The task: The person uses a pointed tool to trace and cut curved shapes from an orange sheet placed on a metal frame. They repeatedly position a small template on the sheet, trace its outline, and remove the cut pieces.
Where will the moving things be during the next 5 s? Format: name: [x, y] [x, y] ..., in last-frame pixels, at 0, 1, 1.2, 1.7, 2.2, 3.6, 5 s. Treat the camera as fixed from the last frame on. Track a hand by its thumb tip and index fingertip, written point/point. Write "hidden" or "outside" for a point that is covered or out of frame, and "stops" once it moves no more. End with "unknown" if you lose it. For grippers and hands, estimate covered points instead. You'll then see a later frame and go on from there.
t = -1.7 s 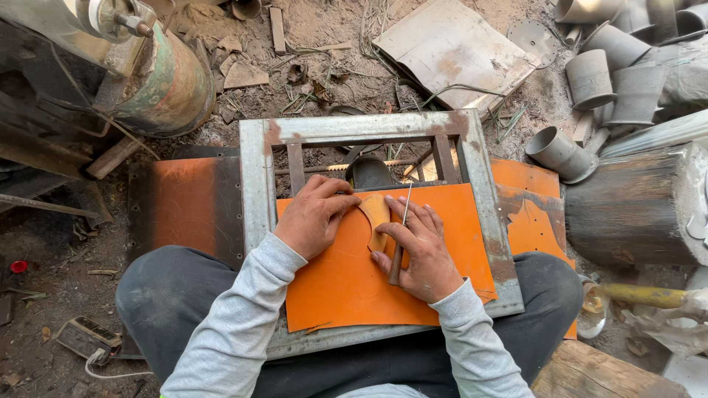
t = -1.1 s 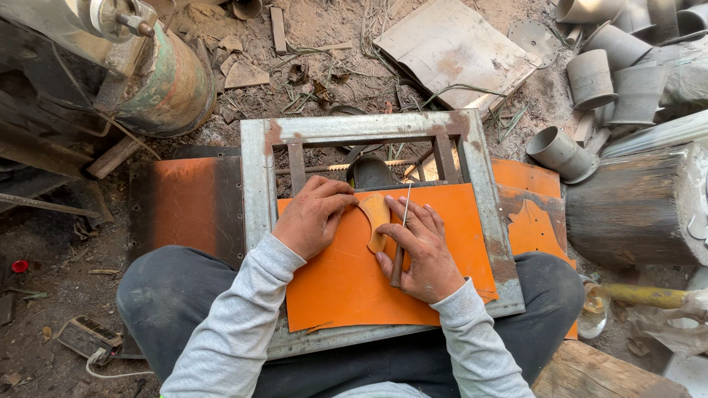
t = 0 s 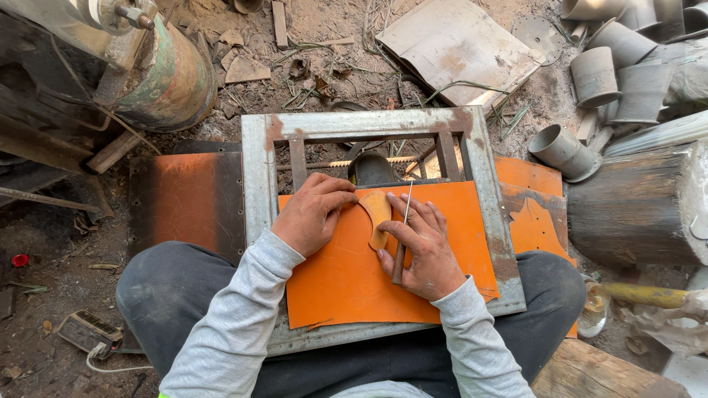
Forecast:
pointed scriber with brown handle: [402, 243] [400, 242] [422, 235] [440, 200] [430, 194] [416, 286] [412, 292]
left hand: [337, 207]/[352, 198] [374, 235]/[378, 212] [369, 235]/[373, 216] [372, 240]/[376, 213] [375, 245]/[374, 214] [375, 244]/[374, 214] [371, 236]/[372, 222]
right hand: [382, 253]/[382, 229] [381, 253]/[381, 224] [395, 237]/[397, 204] [419, 192]/[412, 190] [412, 189]/[404, 190] [403, 272]/[397, 267] [398, 276]/[393, 271]

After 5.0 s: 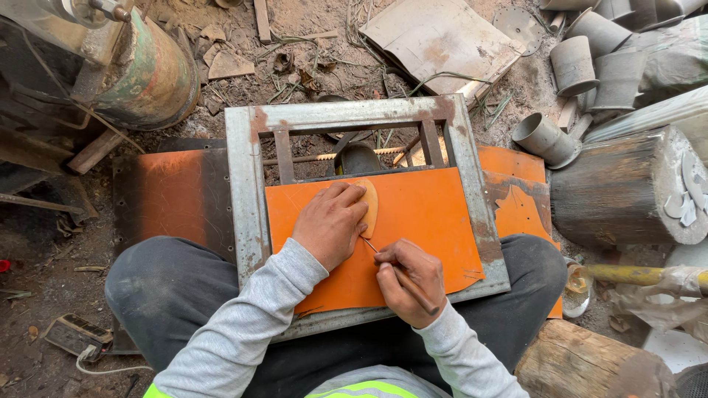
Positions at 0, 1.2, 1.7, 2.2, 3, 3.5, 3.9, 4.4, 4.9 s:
pointed scriber with brown handle: [403, 279] [380, 143] [385, 140] [429, 139] [371, 175] [359, 166] [391, 158] [490, 209] [470, 231]
small curved tan template: [368, 205] [361, 194] [363, 194] [359, 194] [358, 199] [355, 202] [357, 198] [372, 241] [406, 290]
left hand: [361, 226]/[361, 212] [374, 229]/[365, 209] [372, 230]/[366, 210] [374, 229]/[367, 205] [394, 241]/[383, 216] [389, 246]/[377, 227] [385, 239]/[376, 220] [355, 264]/[356, 251] [379, 323]/[388, 302]
right hand: [388, 263]/[383, 259] [356, 148]/[364, 164] [360, 147]/[370, 162] [423, 137]/[408, 148] [359, 188]/[364, 188] [349, 186]/[356, 180] [363, 171]/[358, 167] [488, 203]/[470, 191] [455, 226]/[444, 225]

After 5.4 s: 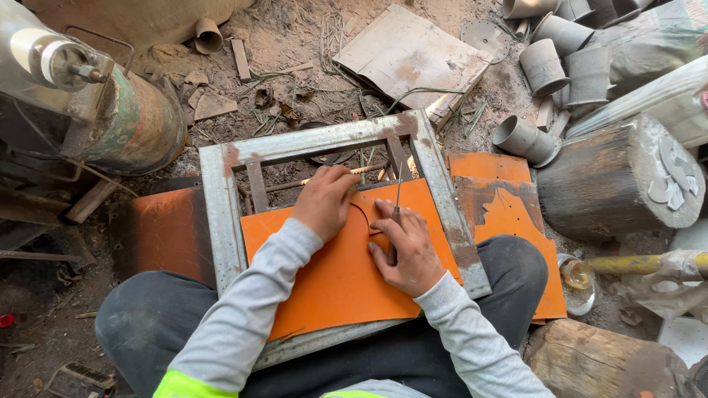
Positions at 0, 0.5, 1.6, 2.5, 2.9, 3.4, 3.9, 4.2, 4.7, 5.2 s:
pointed scriber with brown handle: [394, 227] [392, 226] [389, 223] [392, 221] [392, 221] [392, 220] [392, 220] [393, 220] [391, 218] [474, 210]
left hand: [350, 191]/[357, 179] [327, 209]/[343, 194] [322, 211]/[345, 193] [322, 210]/[342, 193] [320, 212]/[346, 195] [324, 206]/[348, 188] [331, 200]/[353, 191] [332, 199]/[352, 190] [351, 239]/[362, 210] [354, 243]/[358, 215]
right hand: [374, 246]/[375, 226] [369, 246]/[370, 226] [362, 248]/[365, 226] [361, 248]/[365, 228] [360, 249]/[365, 229] [361, 248]/[365, 229] [360, 249]/[366, 230] [361, 249]/[366, 230] [362, 246]/[367, 225] [468, 191]/[448, 194]

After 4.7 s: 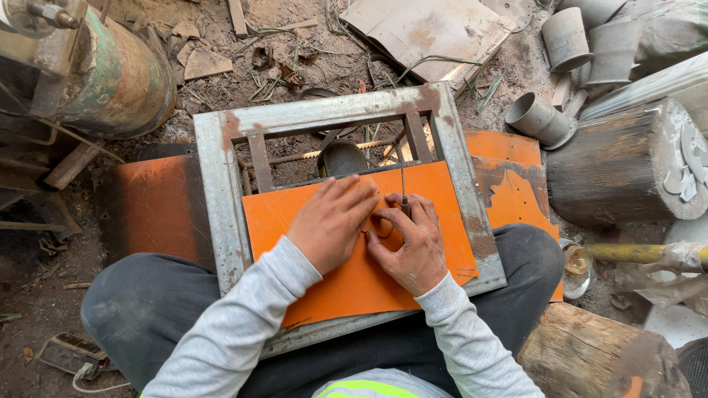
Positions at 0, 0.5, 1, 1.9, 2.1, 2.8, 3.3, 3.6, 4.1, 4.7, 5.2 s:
pointed scriber with brown handle: [405, 207] [502, 206] [432, 189] [432, 221] [435, 246] [425, 282] [423, 256] [416, 255] [423, 256] [454, 249] [379, 165]
small curved tan template: [378, 208] [378, 208] [381, 209] [383, 210] [380, 210] [381, 210] [380, 212] [381, 211] [380, 212] [379, 212] [364, 212]
left hand: [360, 227]/[373, 196] [363, 230]/[368, 200] [374, 229]/[371, 205] [375, 229]/[372, 207] [374, 229]/[371, 206] [374, 228]/[371, 206] [371, 219]/[369, 209] [371, 222]/[369, 209] [366, 222]/[367, 211] [367, 228]/[368, 210] [396, 251]/[389, 225]
right hand: [372, 235]/[378, 213] [499, 186]/[473, 186] [420, 179]/[401, 177] [422, 209]/[405, 210] [423, 230]/[409, 229] [414, 264]/[400, 260] [396, 249]/[393, 247] [394, 247]/[385, 243] [404, 245]/[396, 245] [429, 240]/[416, 240] [362, 189]/[361, 193]

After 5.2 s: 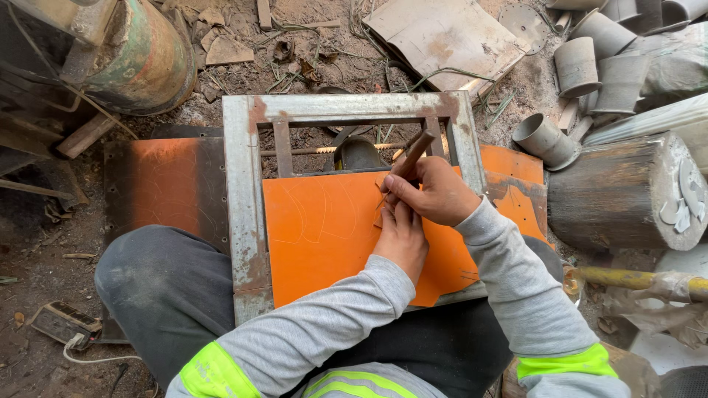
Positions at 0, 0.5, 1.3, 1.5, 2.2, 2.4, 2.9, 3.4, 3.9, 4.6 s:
pointed scriber with brown handle: [407, 161] [395, 168] [385, 154] [416, 142] [404, 136] [405, 137] [534, 168] [465, 238] [446, 259] [408, 250]
small curved tan template: [382, 208] [383, 209] [386, 201] [384, 196] [388, 197] [387, 197] [391, 187] [351, 261] [380, 236] [388, 208]
orange sheet with traced outlines: [367, 241] [367, 241] [367, 241] [367, 241] [367, 241] [367, 241] [367, 241] [345, 251] [336, 255] [336, 260]
left hand: [410, 248]/[405, 223] [411, 244]/[404, 219] [414, 241]/[401, 222] [413, 234]/[404, 210] [406, 234]/[395, 210] [406, 228]/[395, 205] [409, 228]/[392, 195] [348, 296]/[341, 274] [367, 218]/[370, 213] [262, 219]/[263, 199]
right hand: [389, 184]/[386, 188] [382, 189]/[383, 193] [377, 173]/[382, 168] [390, 157]/[389, 155] [387, 152]/[389, 155] [388, 152]/[390, 157] [504, 160]/[498, 157] [456, 215]/[449, 208] [432, 239]/[430, 232] [396, 244]/[398, 230]

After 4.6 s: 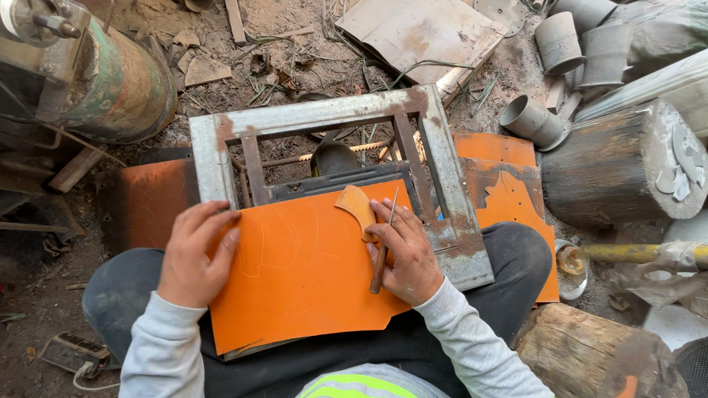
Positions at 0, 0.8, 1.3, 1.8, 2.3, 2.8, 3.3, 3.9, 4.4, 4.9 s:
left hand: [234, 231]/[233, 212] [326, 212]/[340, 192] [321, 214]/[343, 190] [316, 206]/[330, 188] [313, 215]/[333, 194] stops

